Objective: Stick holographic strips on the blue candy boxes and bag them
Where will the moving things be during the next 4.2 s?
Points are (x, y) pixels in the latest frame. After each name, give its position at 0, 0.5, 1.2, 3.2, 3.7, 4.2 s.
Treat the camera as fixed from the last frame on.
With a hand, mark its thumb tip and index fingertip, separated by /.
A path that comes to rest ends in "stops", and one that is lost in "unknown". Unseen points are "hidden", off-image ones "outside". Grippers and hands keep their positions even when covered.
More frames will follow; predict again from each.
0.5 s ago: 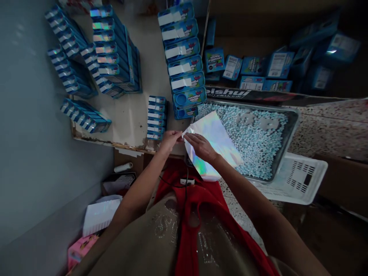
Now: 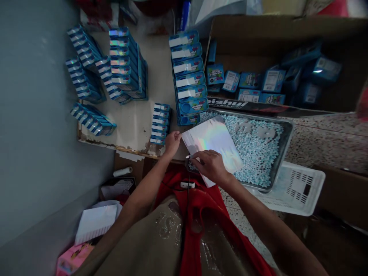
holographic sticker sheet: (213, 147) (204, 153) stops
row of blue candy boxes: (189, 73) (189, 73) (189, 73) (127, 130) stops
holographic strip: (189, 156) (180, 131) (182, 109) hidden hidden hidden
left hand: (182, 134)/(180, 135) (173, 130)/(176, 132) (176, 105)/(174, 114) (125, 129)/(123, 126) (172, 128)/(175, 127) (177, 119)/(174, 126)
right hand: (191, 158)/(193, 160) (185, 128)/(193, 133) (191, 103)/(195, 109) (181, 121)/(188, 110) (181, 124)/(187, 116) (187, 117)/(198, 112)

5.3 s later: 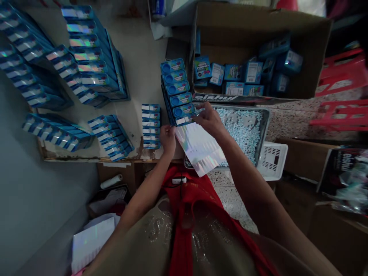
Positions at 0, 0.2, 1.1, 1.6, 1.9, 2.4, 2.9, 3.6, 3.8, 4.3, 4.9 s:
holographic sticker sheet: (200, 147) (200, 144) (206, 146) (207, 144) (206, 141) (205, 142) (206, 148) (197, 147) stops
holographic strip: hidden hidden hidden hidden hidden hidden hidden (190, 128) (181, 123) (178, 113) (179, 113)
holographic strip: hidden hidden hidden hidden hidden hidden hidden (211, 144) (199, 135) (196, 130) (194, 126)
left hand: (175, 126)/(172, 126) (181, 131)/(175, 127) (179, 135)/(180, 136) (178, 134)/(180, 136) (177, 135)/(178, 136) (177, 136)/(177, 138) (177, 140)/(178, 141) (169, 130)/(171, 132) (172, 117)/(175, 120) (174, 111)/(171, 118) (174, 111)/(170, 117)
right hand: (193, 118)/(197, 111) (199, 130)/(201, 126) (190, 140)/(182, 135) (186, 142)/(181, 134) (183, 142)/(177, 133) (184, 144)/(177, 135) (188, 146)/(182, 143) (195, 128)/(202, 134) (186, 121)/(194, 126) (185, 109)/(191, 116) (184, 108)/(193, 109)

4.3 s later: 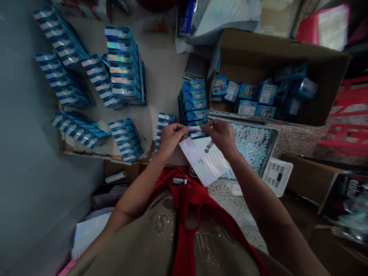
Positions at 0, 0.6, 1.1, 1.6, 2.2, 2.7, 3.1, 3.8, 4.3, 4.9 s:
holographic strip: (209, 145) (207, 140) (210, 135) (194, 126) (192, 116) (193, 116) (195, 113) stops
left hand: (191, 126)/(187, 131) (190, 124)/(185, 129) (190, 127)/(187, 128) (190, 125)/(184, 130) (188, 114)/(182, 120) (188, 113)/(183, 117) (186, 140)/(184, 137) (192, 144)/(192, 147) (190, 145)/(189, 150) (188, 148)/(189, 151)
right hand: (201, 125)/(205, 131) (200, 122)/(207, 124) (211, 110)/(218, 121) (201, 120)/(213, 118) (199, 112)/(209, 111) (200, 112)/(210, 109) (223, 128)/(223, 127) (203, 150)/(198, 143) (200, 152)/(189, 144) (199, 153)/(190, 147)

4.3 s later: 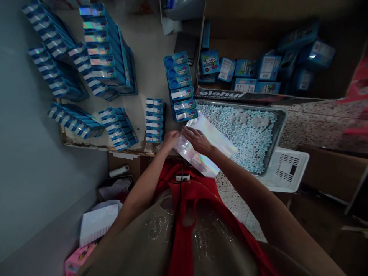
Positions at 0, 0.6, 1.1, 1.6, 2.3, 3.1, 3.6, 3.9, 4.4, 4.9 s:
holographic sticker sheet: (204, 146) (205, 146) (204, 147) (199, 147) (194, 144) stops
holographic strip: hidden hidden hidden (191, 126) (174, 91) (174, 86) stops
holographic strip: hidden hidden hidden (208, 150) (185, 111) (184, 97) (177, 89) (169, 78) (169, 74) (174, 75)
left hand: (182, 133)/(181, 138) (180, 136)/(181, 139) (178, 136)/(180, 140) (174, 129)/(175, 128) (166, 89)/(162, 96) (168, 85)/(165, 90) (171, 86)/(170, 93) (162, 78)/(160, 89) (161, 74)/(157, 80) (166, 77)/(163, 84)
right hand: (193, 140)/(181, 132) (191, 141)/(182, 135) (193, 144)/(187, 140) (197, 131)/(199, 136) (181, 86)/(185, 94) (181, 81)/(189, 80) (180, 62)/(188, 69) (173, 67)/(185, 66) (180, 69)/(184, 59) unknown

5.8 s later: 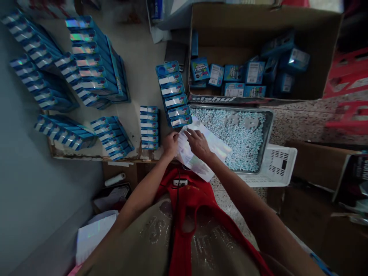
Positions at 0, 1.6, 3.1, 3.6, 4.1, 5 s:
holographic sticker sheet: (201, 149) (187, 142) stops
row of blue candy boxes: (174, 94) (174, 94) (172, 98) (166, 100) (170, 102) (149, 132)
holographic strip: hidden (170, 114) (162, 70) hidden hidden hidden
holographic strip: hidden (184, 130) hidden (177, 121) (190, 132) (167, 162)
left hand: (178, 135)/(180, 135) (160, 111)/(160, 114) (153, 84)/(159, 89) (152, 88)/(158, 89) (170, 92)/(151, 92) (147, 131)/(137, 127)
right hand: (189, 140)/(184, 132) (168, 105)/(176, 113) (170, 77)/(185, 92) (155, 98)/(162, 103) (178, 112)/(186, 118) (152, 146)/(155, 150)

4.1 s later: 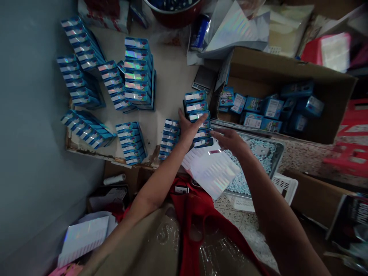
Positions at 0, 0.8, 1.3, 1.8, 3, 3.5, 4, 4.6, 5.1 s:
holographic sticker sheet: (212, 169) (212, 169) (212, 169) (212, 169) (212, 169) (212, 169) (212, 169) (218, 167) (222, 174)
row of blue candy boxes: (198, 120) (173, 143) (160, 145) (146, 147) stops
row of blue candy boxes: (170, 139) (170, 139) (167, 141) (164, 143) stops
holographic strip: (215, 152) (188, 176) (185, 162) (181, 154) (192, 139) (192, 139) (193, 138) stops
left hand: (204, 113)/(181, 108) (175, 143)/(163, 137) unknown
right hand: (210, 133)/(212, 138) (179, 160)/(177, 161) (178, 144)/(178, 150) (175, 135)/(173, 141) (197, 136)/(203, 131) (197, 136)/(204, 130) (199, 135)/(204, 135) (216, 146)/(220, 138) (213, 142)/(213, 136)

